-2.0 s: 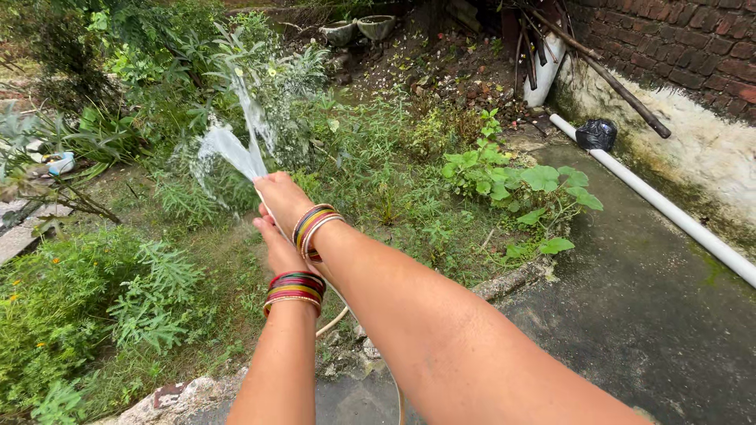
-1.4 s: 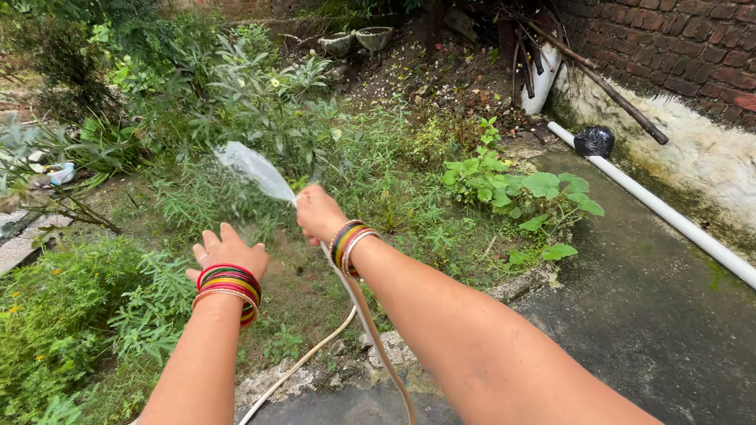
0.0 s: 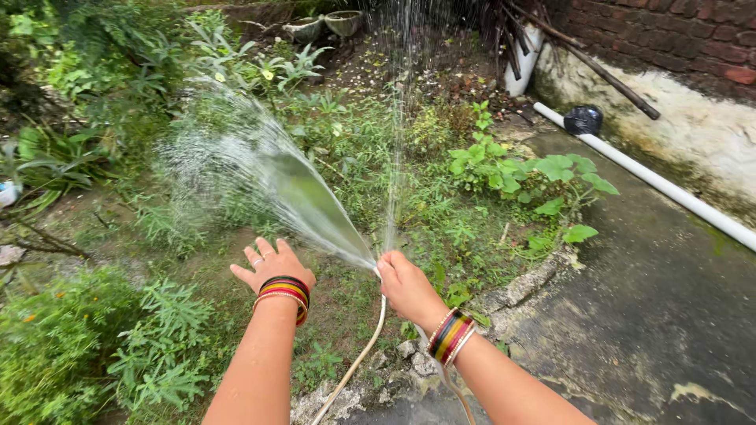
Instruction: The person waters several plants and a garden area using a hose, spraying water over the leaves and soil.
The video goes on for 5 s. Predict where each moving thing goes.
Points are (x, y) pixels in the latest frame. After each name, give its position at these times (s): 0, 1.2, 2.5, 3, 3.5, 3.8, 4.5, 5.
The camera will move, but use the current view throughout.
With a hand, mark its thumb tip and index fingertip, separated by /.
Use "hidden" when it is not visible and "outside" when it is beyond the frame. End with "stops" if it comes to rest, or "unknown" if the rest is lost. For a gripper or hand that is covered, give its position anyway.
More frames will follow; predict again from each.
white and tan garden hose: (444, 375) (396, 359) (411, 390) (412, 381) (413, 383) (443, 364) (544, 354) (564, 395)
left hand: (302, 271)/(275, 240) (292, 259)/(275, 226) (298, 272)/(284, 240) (297, 277)/(282, 245) (307, 272)/(294, 240) (335, 267)/(324, 236) (412, 260)/(379, 222) (431, 272)/(394, 235)
right hand: (379, 263)/(379, 270) (375, 245)/(371, 252) (374, 261)/(372, 268) (383, 261)/(380, 269) (397, 261)/(394, 267) (429, 255)/(425, 262) (480, 254)/(474, 259) (484, 255)/(480, 258)

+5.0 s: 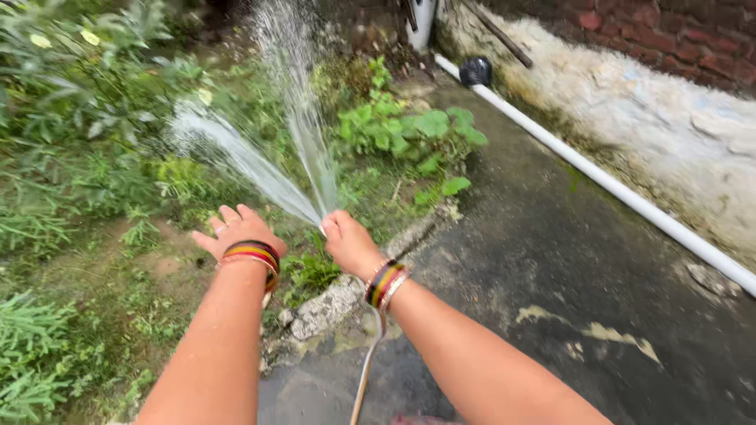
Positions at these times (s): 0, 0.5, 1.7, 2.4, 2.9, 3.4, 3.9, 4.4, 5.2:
white and tan garden hose: (374, 345) (375, 337) (413, 300) (468, 205) (260, 386) stops
left hand: (270, 242)/(233, 207) (277, 252)/(242, 220) (355, 220)/(327, 185) (386, 216)/(367, 192) (390, 189)/(358, 176) (334, 273)/(294, 269) outside outside outside
right hand: (323, 222)/(326, 225) (320, 223)/(323, 225) (387, 197)/(385, 206) (481, 122)/(479, 123) (424, 153)/(432, 132) (356, 258)/(357, 228) outside/(264, 406) outside outside

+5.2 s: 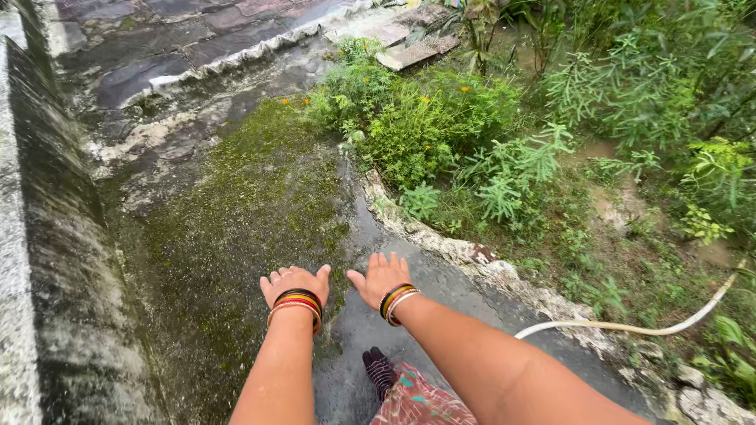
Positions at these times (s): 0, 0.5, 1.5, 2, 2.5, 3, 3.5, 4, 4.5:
left hand: (326, 269)/(291, 269) (281, 204)/(255, 209) (226, 100)/(208, 104) (217, 81)/(198, 81) (232, 53)/(225, 51) (254, 30)/(244, 28) (273, 12)/(265, 10) outside outside
right hand: (351, 274)/(377, 255) (284, 190)/(310, 176) (242, 96)/(273, 94) (227, 79)/(253, 78) (243, 50)/(267, 55) (258, 25)/(287, 33) (282, 11)/(307, 18) outside/(322, 5) outside

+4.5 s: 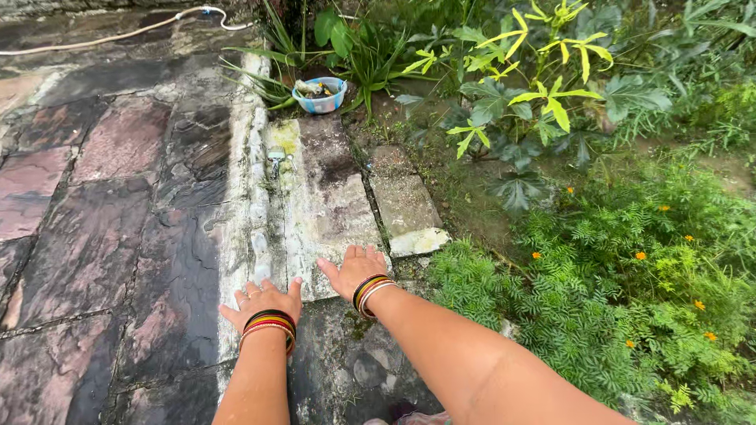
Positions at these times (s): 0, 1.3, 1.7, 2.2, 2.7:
left hand: (295, 282)/(262, 282) (271, 157)/(246, 153) (278, 145)/(253, 136) (281, 134)/(264, 119) (304, 118)/(295, 100)
right hand: (321, 261)/(355, 246) (279, 151)/(315, 152) (288, 127)/(318, 136) (305, 116)/(327, 123) (331, 106)/(351, 115)

